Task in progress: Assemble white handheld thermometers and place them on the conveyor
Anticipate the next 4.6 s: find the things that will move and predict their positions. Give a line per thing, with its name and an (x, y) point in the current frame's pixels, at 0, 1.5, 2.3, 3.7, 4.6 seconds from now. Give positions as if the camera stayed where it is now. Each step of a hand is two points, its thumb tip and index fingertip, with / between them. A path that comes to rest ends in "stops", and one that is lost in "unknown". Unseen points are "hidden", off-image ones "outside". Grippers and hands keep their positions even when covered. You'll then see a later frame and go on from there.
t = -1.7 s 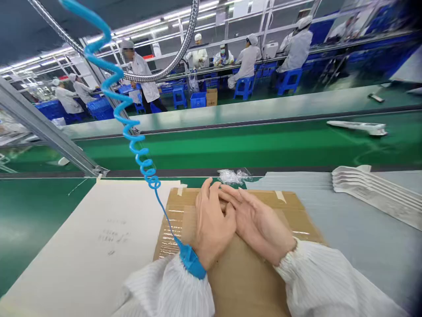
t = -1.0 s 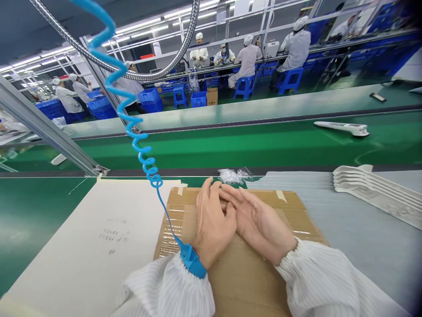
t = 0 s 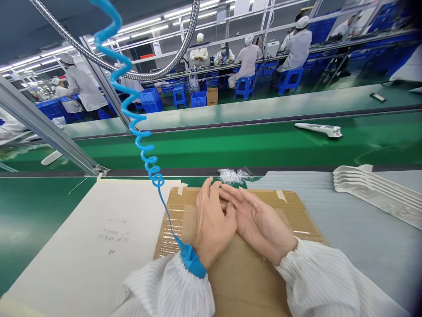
white handheld thermometer: (320, 129) (320, 129) (320, 129) (232, 138) (220, 191)
left hand: (225, 205)/(222, 183) (227, 205)/(222, 182) (225, 205)/(221, 183) (228, 200)/(221, 180) (220, 191)/(229, 196)
right hand: (236, 187)/(220, 185) (236, 186)/(221, 185) (237, 187)/(221, 185) (240, 136)/(244, 133) (245, 190)/(249, 197)

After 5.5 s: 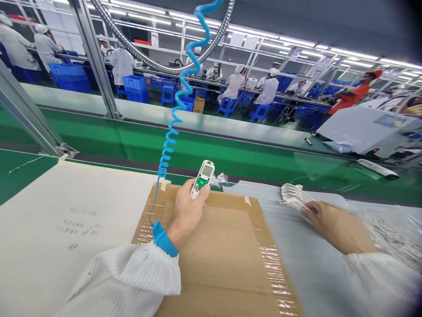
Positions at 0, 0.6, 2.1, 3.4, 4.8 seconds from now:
white handheld thermometer: (202, 178) (203, 180) (247, 193) (187, 167) (125, 138)
white plastic thermometer cover: (300, 206) (220, 182) (244, 192) (187, 167) (125, 138)
left hand: (210, 185)/(206, 187) (213, 187)/(205, 190) (223, 202)/(221, 191) (181, 169)/(174, 169) (212, 168)/(213, 170)
right hand: (300, 208)/(310, 215) (218, 184)/(218, 172) (241, 181)/(233, 184) (231, 182)/(218, 180) (217, 198)/(210, 194)

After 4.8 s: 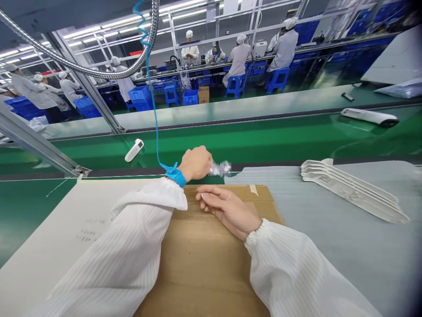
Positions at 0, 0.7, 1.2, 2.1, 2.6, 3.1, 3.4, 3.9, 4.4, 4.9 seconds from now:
crumpled clear plastic film: (220, 168) (195, 174) stops
left hand: (205, 161)/(208, 163) (178, 165)/(174, 160) (186, 183)/(185, 176) (183, 183)/(183, 176) unknown
right hand: (201, 194)/(198, 191) (208, 185)/(206, 179) (213, 183)/(214, 175) (208, 197)/(211, 177) (209, 198)/(210, 179) unknown

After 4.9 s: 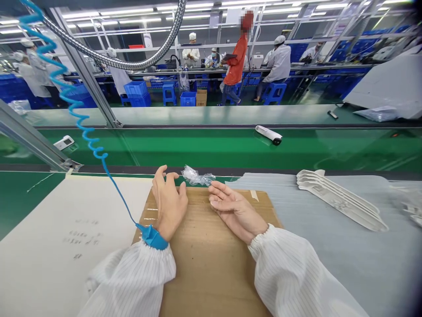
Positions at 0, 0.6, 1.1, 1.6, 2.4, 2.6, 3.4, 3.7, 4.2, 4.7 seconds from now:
white handheld thermometer: (268, 134) (268, 134) (268, 134) (268, 134) (228, 136) (208, 151) (191, 185) (156, 175) (158, 176) (179, 173)
white plastic thermometer cover: (340, 204) (340, 204) (340, 204) (340, 204) (340, 204) (340, 204) (340, 204) (340, 204) (322, 192) (244, 172)
left hand: (181, 183)/(178, 178) (180, 183)/(178, 176) (180, 182)/(179, 177) (179, 184)/(180, 179) (180, 184)/(182, 178) (187, 182)/(185, 168) (197, 187)/(205, 190) (166, 176)/(172, 178) (170, 177)/(174, 178) (192, 175)/(188, 169)
right hand: (213, 204)/(213, 184) (212, 204)/(213, 184) (213, 203)/(213, 184) (213, 202)/(214, 184) (230, 143)/(228, 143) (223, 142)/(224, 145) (211, 178)/(214, 185) (199, 169)/(198, 172) (327, 190)/(322, 191) (242, 170)/(243, 164)

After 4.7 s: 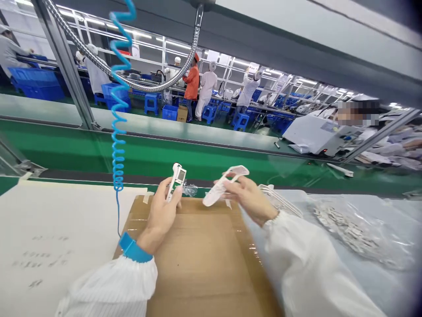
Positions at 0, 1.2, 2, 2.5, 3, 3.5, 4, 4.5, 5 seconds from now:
white handheld thermometer: (175, 182) (220, 190) (255, 213) (246, 205) (234, 194) (215, 193) (149, 153) stops
white plastic thermometer cover: (224, 184) (204, 194) (237, 213) (232, 204) (225, 194) (209, 195) (148, 153) stops
left hand: (183, 185)/(177, 179) (194, 197)/(190, 189) unknown
right hand: (223, 183)/(223, 177) (205, 193)/(201, 183) (224, 182)/(210, 196) unknown

